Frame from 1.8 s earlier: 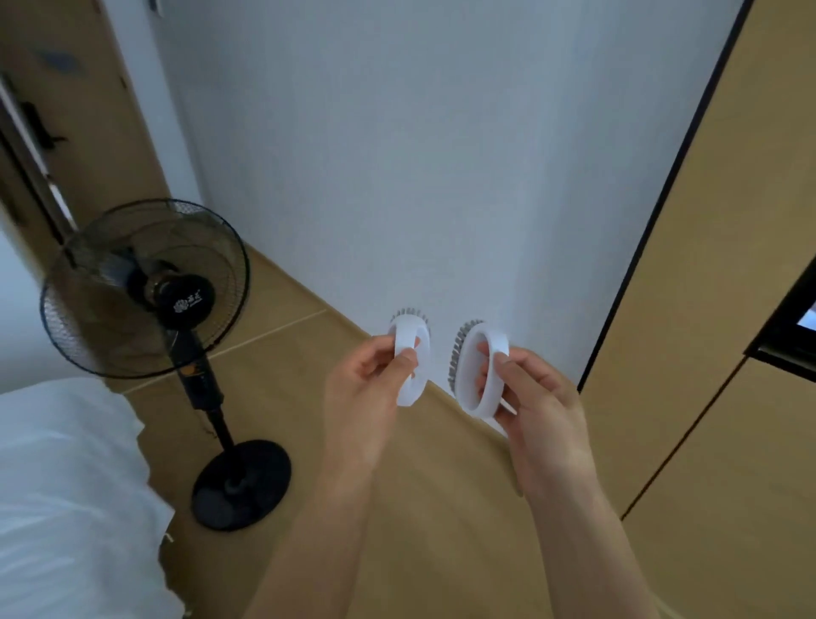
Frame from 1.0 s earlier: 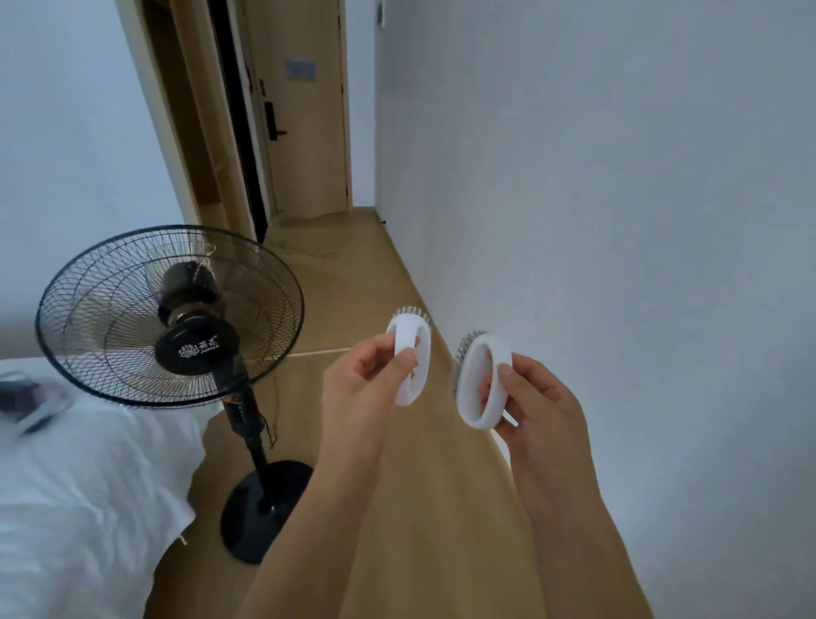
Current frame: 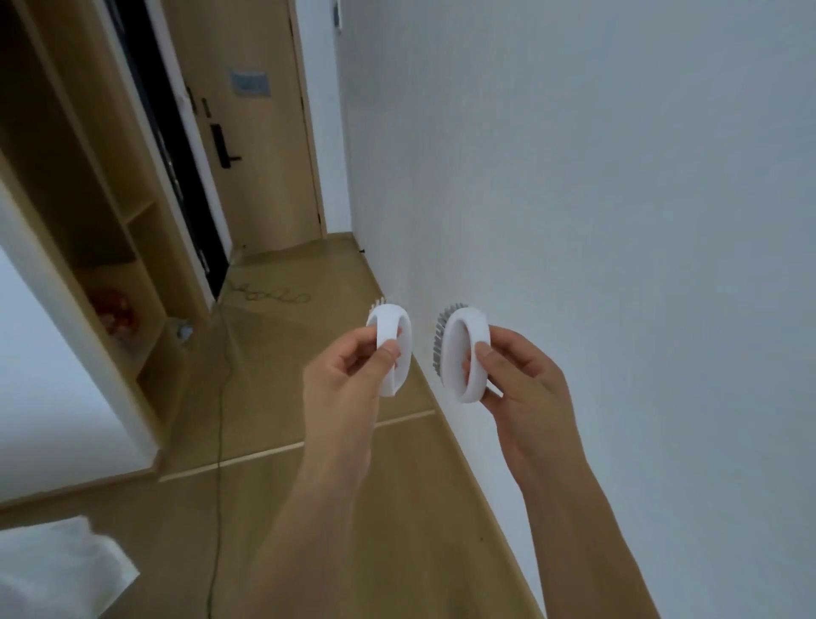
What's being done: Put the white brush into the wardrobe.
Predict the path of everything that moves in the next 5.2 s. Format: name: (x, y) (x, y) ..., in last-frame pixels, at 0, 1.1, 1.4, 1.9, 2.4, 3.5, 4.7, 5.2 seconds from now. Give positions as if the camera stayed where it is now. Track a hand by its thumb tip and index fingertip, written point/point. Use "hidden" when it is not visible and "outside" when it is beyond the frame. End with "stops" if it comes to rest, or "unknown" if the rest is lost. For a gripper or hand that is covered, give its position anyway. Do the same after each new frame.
white scrub brush: (389, 348) (322, 190) (299, 179) (278, 163) (265, 159) (178, 148) (81, 169) (77, 184)
white scrub brush: (462, 354) (357, 209) (330, 193) (300, 173) (285, 168) (193, 161) (91, 170) (75, 186)
left hand: (395, 343)/(400, 330) (323, 190)/(323, 180) (301, 179)/(301, 171) (278, 161)/(280, 158) (265, 158)/(268, 156) (176, 147)/(179, 143) (85, 166)/(74, 167) unknown
right hand: (480, 348)/(472, 331) (362, 200)/(358, 192) (334, 186)/(331, 179) (303, 169)/(300, 160) (287, 164)/(286, 156) (195, 157)/(191, 154) (89, 166)/(84, 166) (72, 179)/(67, 180)

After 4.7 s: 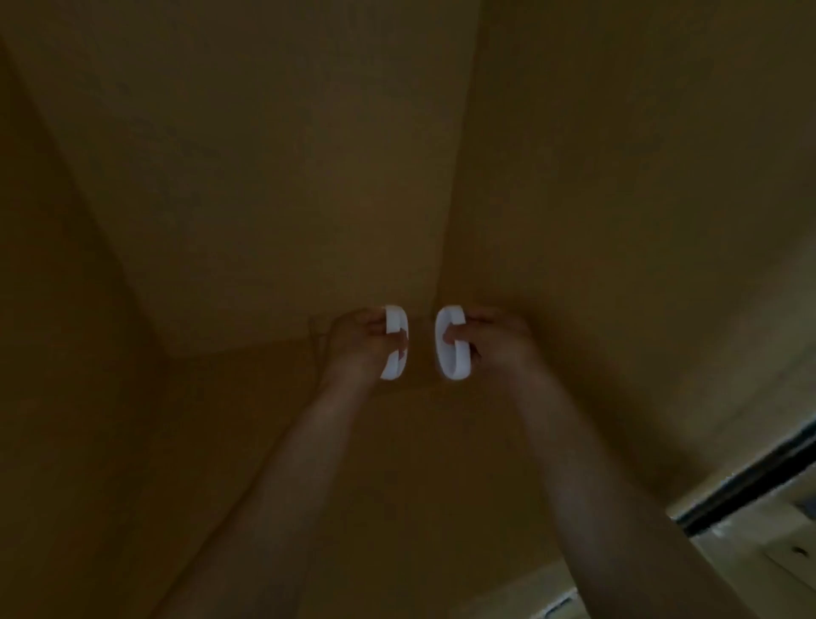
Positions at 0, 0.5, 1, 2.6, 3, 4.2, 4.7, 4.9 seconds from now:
white scrub brush: (395, 342) (401, 346) (406, 349) (406, 327) (404, 329) hidden (469, 457) (469, 457)
white scrub brush: (453, 342) (432, 327) (432, 335) (424, 324) (425, 321) (428, 338) stops
right hand: (443, 338)/(448, 319) (428, 316)/(436, 305) (435, 306)/(437, 305) (430, 310)/(430, 308) (435, 305)/(434, 304) (405, 310)/(409, 276) outside/(345, 567) outside

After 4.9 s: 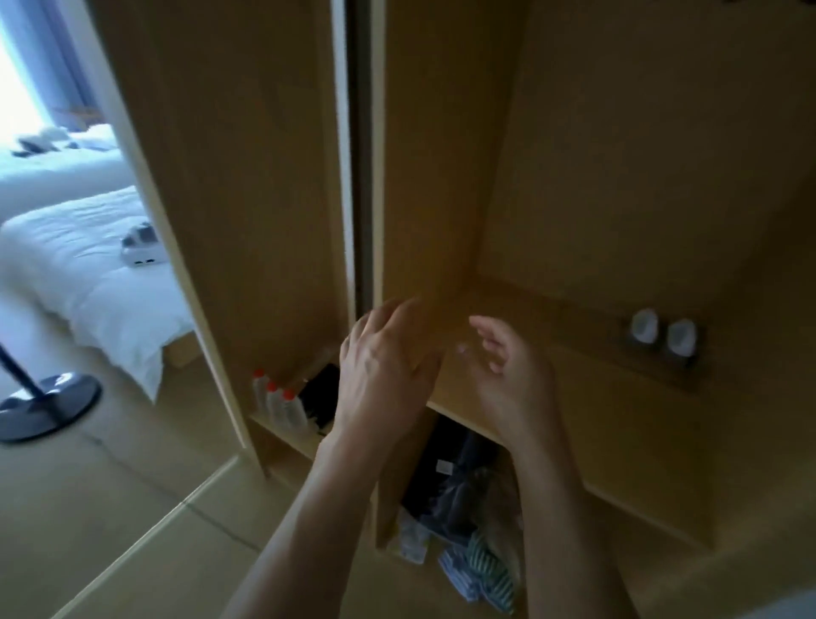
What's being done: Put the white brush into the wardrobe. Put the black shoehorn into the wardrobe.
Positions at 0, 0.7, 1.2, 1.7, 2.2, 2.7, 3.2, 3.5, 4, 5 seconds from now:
left hand: (438, 346)/(423, 290) outside outside outside outside outside outside outside outside outside
right hand: (461, 339)/(469, 308) outside outside outside outside outside outside outside outside outside

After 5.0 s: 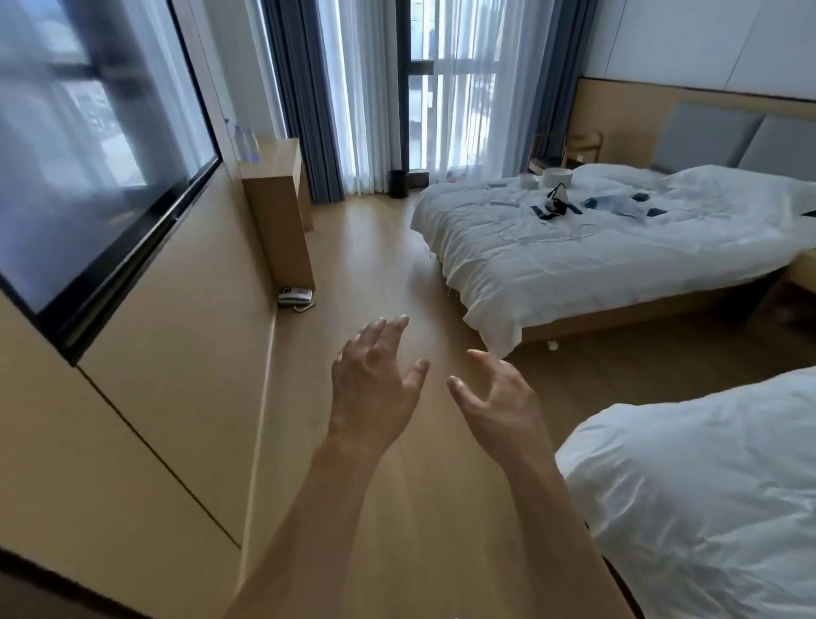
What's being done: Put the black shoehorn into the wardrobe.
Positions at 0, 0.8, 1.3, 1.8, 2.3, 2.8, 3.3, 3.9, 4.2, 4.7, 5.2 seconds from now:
left hand: (423, 357)/(405, 313) (574, 226)/(570, 204) (603, 188)/(605, 172) (644, 167)/(644, 153) (737, 168)/(742, 155) (814, 168)/outside outside outside outside outside outside
right hand: (449, 375)/(467, 345) (589, 239)/(607, 231) (624, 203)/(644, 199) (660, 177)/(678, 173) (744, 178)/(765, 175) outside outside outside outside outside outside

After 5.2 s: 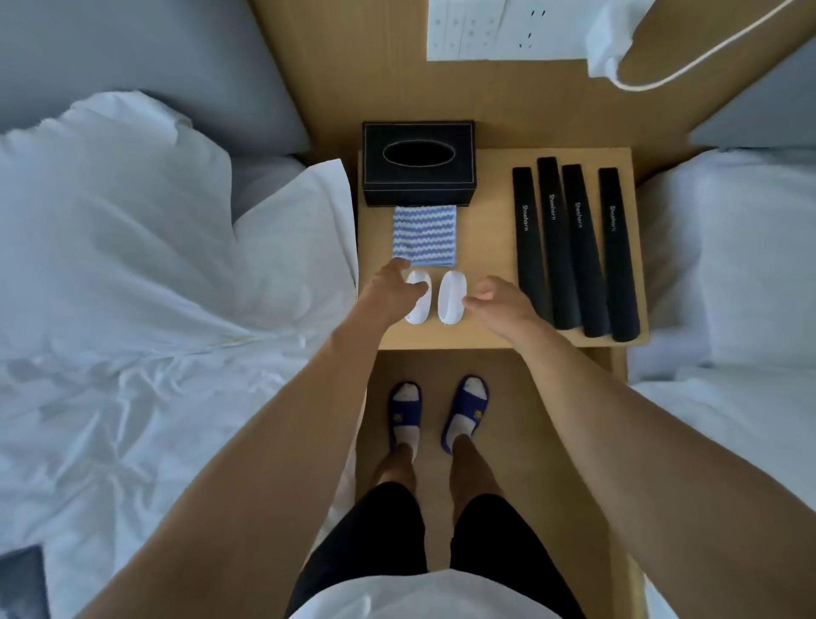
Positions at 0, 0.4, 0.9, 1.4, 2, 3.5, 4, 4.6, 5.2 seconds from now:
white scrub brush: (418, 296) (419, 297) (455, 261) outside hidden hidden hidden hidden hidden
white scrub brush: (451, 297) (451, 296) (508, 278) outside hidden hidden hidden hidden hidden
left hand: (425, 281)/(409, 259) (427, 290)/(409, 275) (473, 261)/(460, 244) outside unknown
right hand: (463, 296)/(474, 287) (448, 297)/(466, 286) (507, 280)/(516, 271) outside unknown

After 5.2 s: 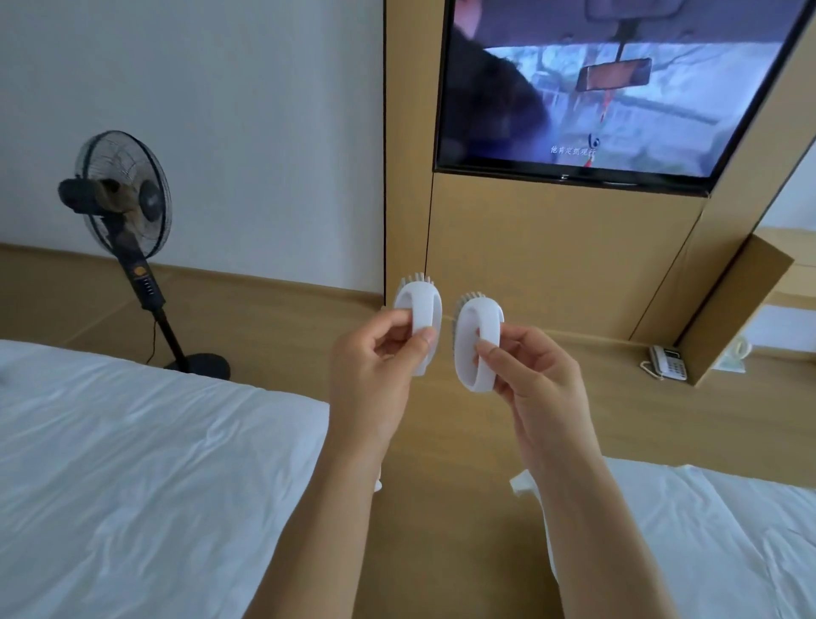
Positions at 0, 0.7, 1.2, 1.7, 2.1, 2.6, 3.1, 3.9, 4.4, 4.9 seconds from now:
white scrub brush: (418, 324) (438, 212) (438, 185) (403, 137) (355, 133) (311, 121) (291, 119) (220, 109) (178, 106) (149, 102)
white scrub brush: (477, 342) (466, 222) (460, 191) (424, 146) (373, 137) (324, 126) (302, 123) (237, 112) (190, 108) (161, 106)
left hand: (428, 329)/(434, 319) (445, 214)/(448, 211) (443, 187)/(445, 183) (407, 138)/(407, 136) (358, 134)/(358, 132) (313, 123)/(314, 118) (292, 121)/(293, 115) (221, 110)/(221, 105) (180, 107)/(178, 103) (150, 103)/(147, 99)
right hand: (484, 346)/(480, 335) (468, 222)/(468, 217) (465, 190)/(460, 188) (426, 144)/(426, 142) (377, 135)/(374, 134) (327, 124)/(323, 124) (304, 122)/(300, 120) (240, 112)/(237, 110) (192, 108)/(189, 105) (162, 105)/(159, 103)

